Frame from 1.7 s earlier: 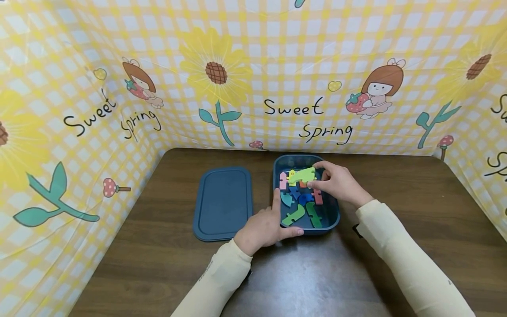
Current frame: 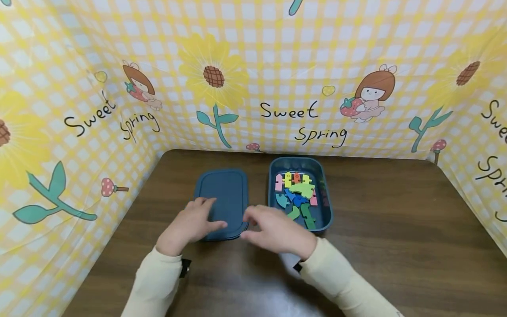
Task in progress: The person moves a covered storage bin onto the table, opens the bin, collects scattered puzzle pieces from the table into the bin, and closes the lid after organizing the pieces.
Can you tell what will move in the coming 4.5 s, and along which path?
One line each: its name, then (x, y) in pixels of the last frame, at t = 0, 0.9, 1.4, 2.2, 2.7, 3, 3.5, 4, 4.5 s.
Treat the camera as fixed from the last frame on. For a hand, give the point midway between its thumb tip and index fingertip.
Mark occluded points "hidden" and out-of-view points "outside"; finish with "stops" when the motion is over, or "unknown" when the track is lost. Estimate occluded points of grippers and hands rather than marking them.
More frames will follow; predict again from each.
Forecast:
dark blue plastic bin lid: (222, 203) (221, 203) (218, 203) (211, 197) (216, 183) (232, 176) (269, 178) (294, 186) (299, 191)
left hand: (214, 210) (197, 222) (196, 221) (193, 216) (196, 203) (210, 198) (248, 198) (273, 205) (279, 210)
right hand: (235, 227) (221, 219) (220, 215) (215, 211) (220, 200) (236, 195) (275, 195) (300, 204) (305, 210)

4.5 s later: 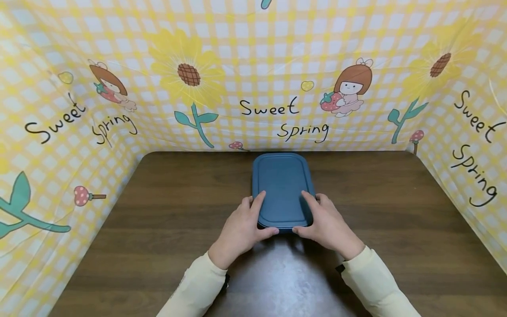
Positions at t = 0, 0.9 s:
left hand: (263, 209) (260, 183)
right hand: (289, 208) (288, 181)

